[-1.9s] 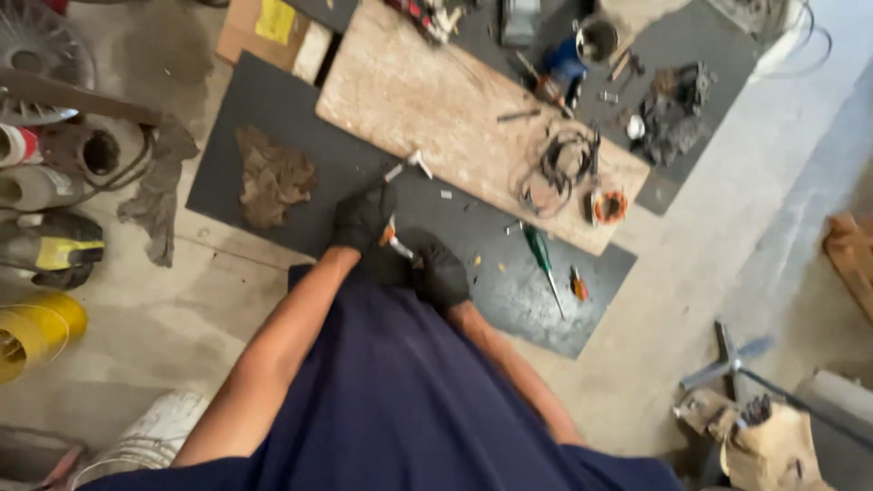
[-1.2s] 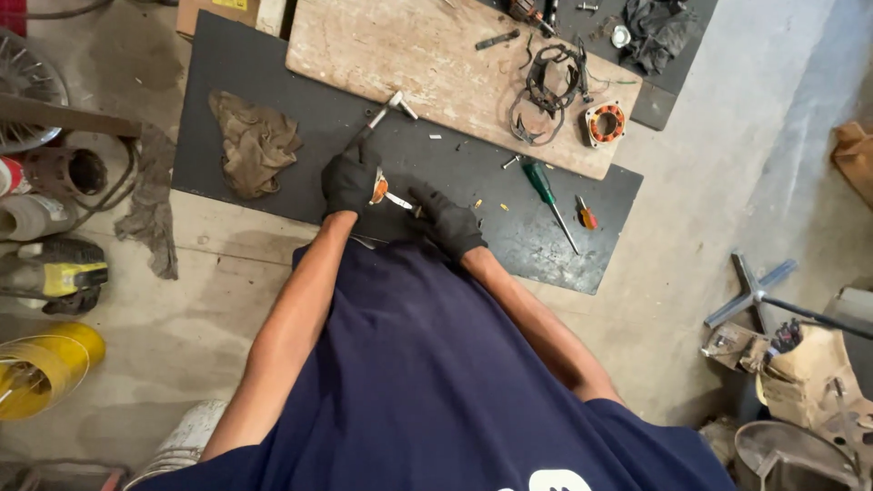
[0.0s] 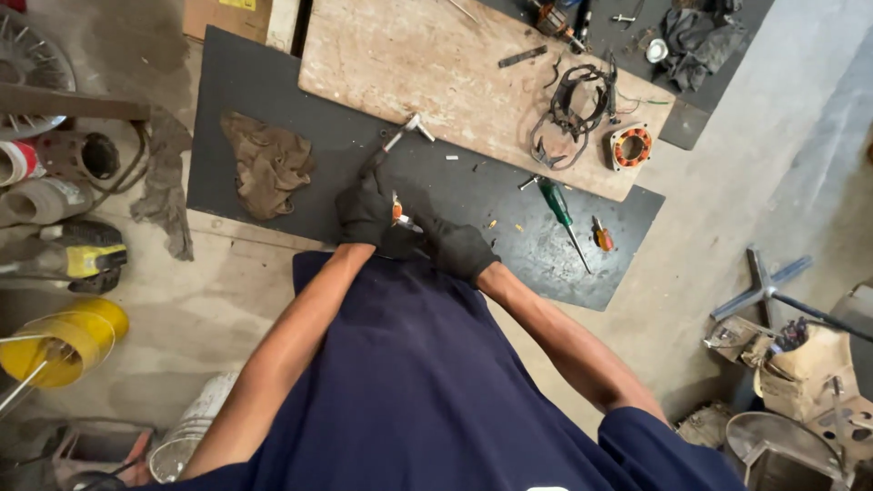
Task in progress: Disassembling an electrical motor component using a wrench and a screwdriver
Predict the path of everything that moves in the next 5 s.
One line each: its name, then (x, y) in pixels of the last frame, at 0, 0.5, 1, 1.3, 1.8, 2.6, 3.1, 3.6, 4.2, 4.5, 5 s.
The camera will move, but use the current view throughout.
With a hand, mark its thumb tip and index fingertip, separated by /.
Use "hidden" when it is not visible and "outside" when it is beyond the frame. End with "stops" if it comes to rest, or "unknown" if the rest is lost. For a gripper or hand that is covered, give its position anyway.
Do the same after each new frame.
cutting pliers with dark handles: (417, 228) (419, 226) (445, 219) (480, 223) (505, 256) (431, 250) (422, 239) (426, 243) (434, 242) (430, 246) (441, 252)
left hand: (391, 174)/(370, 172) (392, 177)/(379, 158) (387, 164)/(385, 162) (395, 165)/(392, 164) (369, 202)/(369, 194) (390, 200)/(376, 199) (386, 230)/(380, 211) (389, 209)/(384, 211) (385, 201)/(382, 197) (383, 197)/(381, 194) (380, 196)/(375, 196)
right hand: (421, 244)/(413, 210) (416, 249)/(418, 221) (453, 235)/(458, 204) (469, 230)/(484, 224) (491, 260)/(494, 250) (435, 276)/(428, 267) (421, 265)/(428, 260) (422, 266)/(451, 248) (431, 257)/(439, 244) (418, 259)/(428, 238) (435, 264)/(449, 247)

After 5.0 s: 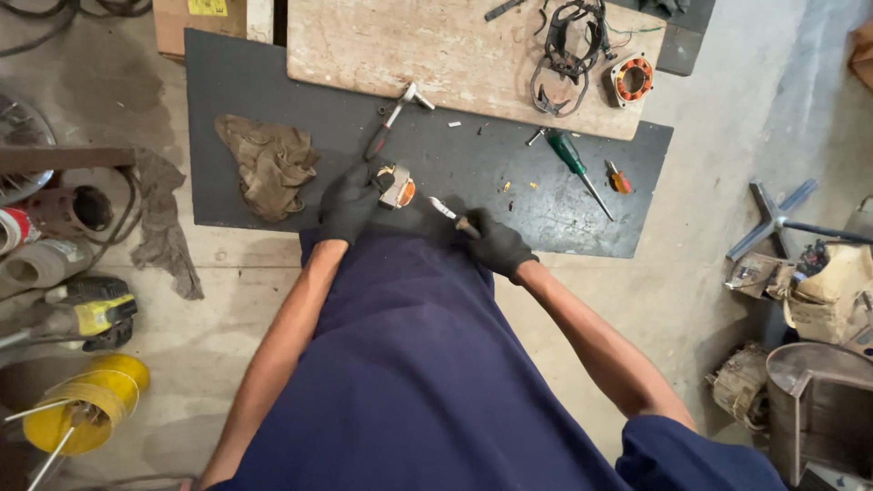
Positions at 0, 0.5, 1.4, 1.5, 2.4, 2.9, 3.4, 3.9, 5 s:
cutting pliers with dark handles: (461, 224) (452, 222) (452, 218) (452, 219) (445, 216) (445, 216) (447, 221) (447, 214) (445, 212)
left hand: (389, 175)/(383, 178) (397, 178)/(395, 177) (400, 177)/(388, 190) (402, 174)/(390, 187) (399, 180)/(390, 187) (404, 180)/(391, 192) (397, 179)/(391, 186) (390, 172)/(382, 185) (381, 133)/(382, 152)
right hand: (457, 236)/(467, 217) (455, 248)/(451, 223) (465, 242)/(459, 231) (464, 243)/(457, 231) (453, 243)/(454, 233) (454, 231)/(453, 231) (447, 244)/(461, 201) (447, 227)/(458, 215) (444, 224)/(450, 198)

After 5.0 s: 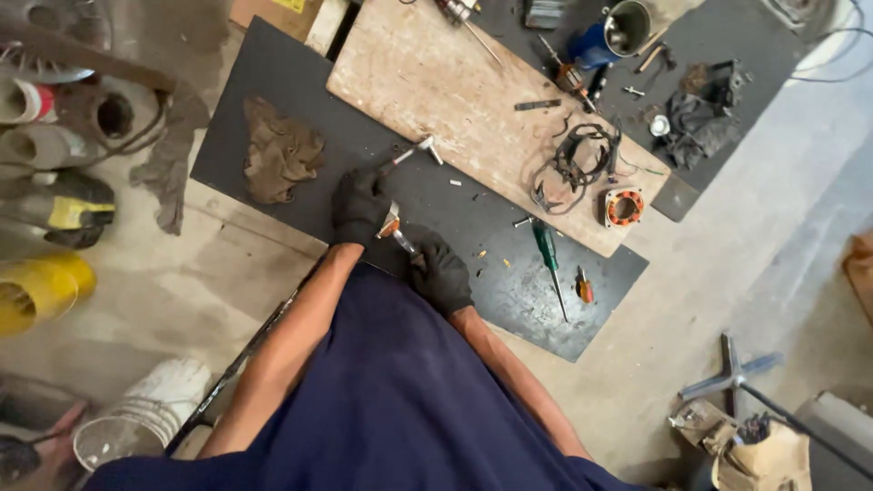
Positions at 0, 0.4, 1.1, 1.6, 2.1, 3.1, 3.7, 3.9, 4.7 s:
left hand: (383, 167)/(378, 182) (378, 163)/(371, 180) (373, 174)/(370, 194) (370, 176)/(367, 187) (376, 177)/(371, 190) (372, 164)/(360, 163) (375, 181)/(368, 193) (376, 178)/(368, 196) (376, 188)/(368, 192)

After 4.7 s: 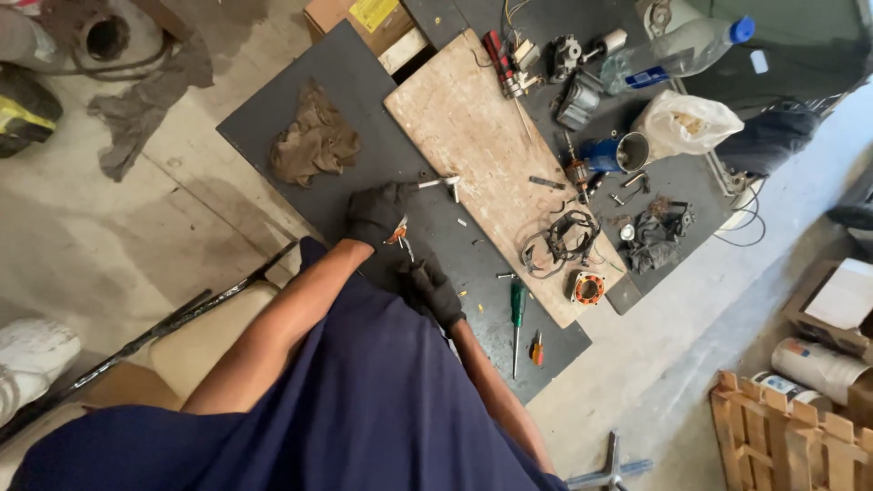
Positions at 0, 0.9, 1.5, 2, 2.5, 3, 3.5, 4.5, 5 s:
motor stator with copper windings: (397, 232) (408, 234) (412, 244) (412, 244) (412, 244) (412, 244) (412, 244) (402, 241) (498, 390)
cutting pliers with dark handles: (415, 266) (473, 292) stops
long red-handled screwdriver: (509, 79) (509, 79) (509, 79) (509, 79) (511, 67) (515, 115) (454, 197) (498, 358) (556, 490)
small metal part with ring end: (527, 82) (527, 82) (527, 82) (527, 82) (527, 82) (550, 134) (537, 128) stops
left hand: (404, 198)/(393, 199) (403, 203)/(389, 202) (440, 191)/(417, 179) (500, 162)/(524, 138) (513, 68)/(502, 78) (502, 110)/(510, 94) (449, 207)/(435, 183) (408, 257)/(408, 219) (473, 460)/(521, 345)
right hand: (405, 271)/(411, 266) (487, 308)/(494, 301) (520, 348)/(518, 343) (513, 416)/(506, 405) (464, 441)/(459, 429) (521, 410)/(516, 402) (517, 323)/(502, 308) (491, 366)/(492, 341) outside/(559, 486)

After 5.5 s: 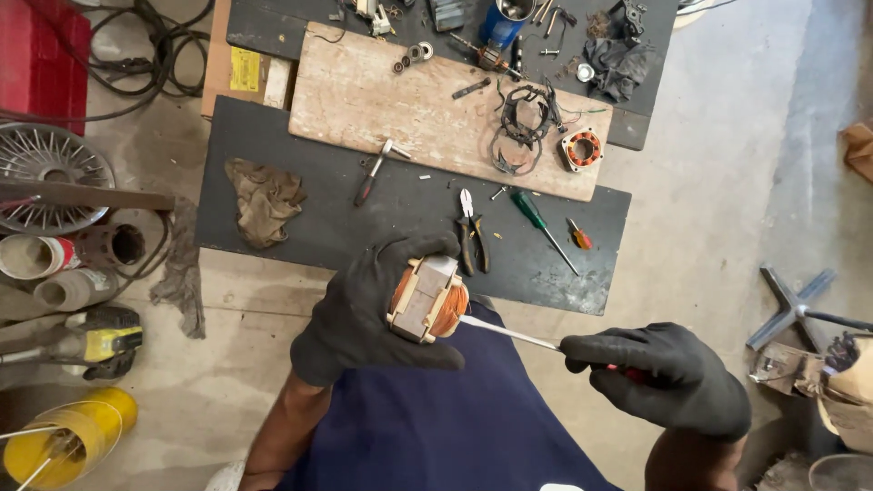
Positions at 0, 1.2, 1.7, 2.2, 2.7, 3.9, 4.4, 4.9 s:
motor stator with copper windings: (427, 299) (429, 282) (416, 278) (426, 284) (408, 271) (396, 253) (410, 265) (400, 258)
long red-handled screwdriver: (563, 349) (549, 334) (547, 337) (555, 347) (523, 329) (515, 324) (491, 320) (514, 322)
left hand: (457, 364)/(441, 241) (412, 268)/(446, 236) (412, 258)/(433, 238) (419, 262)/(442, 248) (391, 245)/(421, 233) (373, 240)/(383, 214) (379, 233)/(414, 231) (372, 237)/(390, 216)
right hand: (594, 374)/(566, 345) (568, 360)/(550, 322) (573, 364)/(554, 326) (605, 390)/(557, 342) (552, 359)/(527, 327) (547, 357)/(515, 321) (524, 351)/(494, 315) (539, 350)/(521, 315)

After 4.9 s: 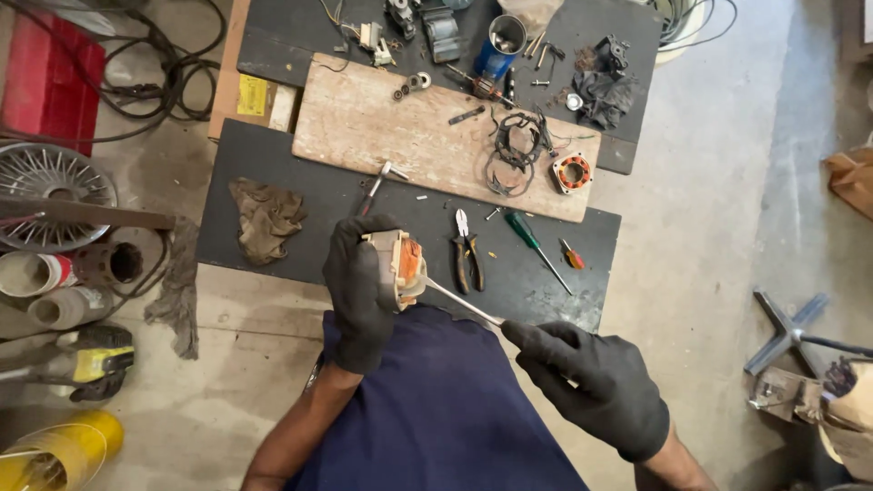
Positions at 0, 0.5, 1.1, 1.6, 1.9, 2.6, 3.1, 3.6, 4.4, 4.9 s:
motor stator with copper windings: (397, 269) (403, 274) (429, 280) (415, 265) (429, 251) (410, 231) (413, 267) (389, 267) (413, 245) (411, 246)
long red-handled screwdriver: (503, 326) (518, 325) (477, 320) (530, 310) (546, 296) (500, 285) (521, 297) (481, 305) (519, 291) (529, 290)
left hand: (370, 248)/(387, 229) (386, 257)/(402, 235) (410, 247)/(443, 254) (396, 230)/(444, 237) (419, 210)/(461, 228) (374, 194)/(419, 195) (388, 227)/(426, 231) (355, 237)/(396, 227) (388, 210)/(426, 210) (387, 213)/(424, 208)
right hand: (530, 359)/(512, 324) (549, 355)/(524, 327) (505, 344)/(481, 321) (552, 343)/(536, 303) (579, 326)/(556, 288) (515, 315)/(502, 277) (546, 325)/(527, 289) (492, 330)/(482, 299) (536, 315)/(522, 281) (551, 317)/(538, 282)

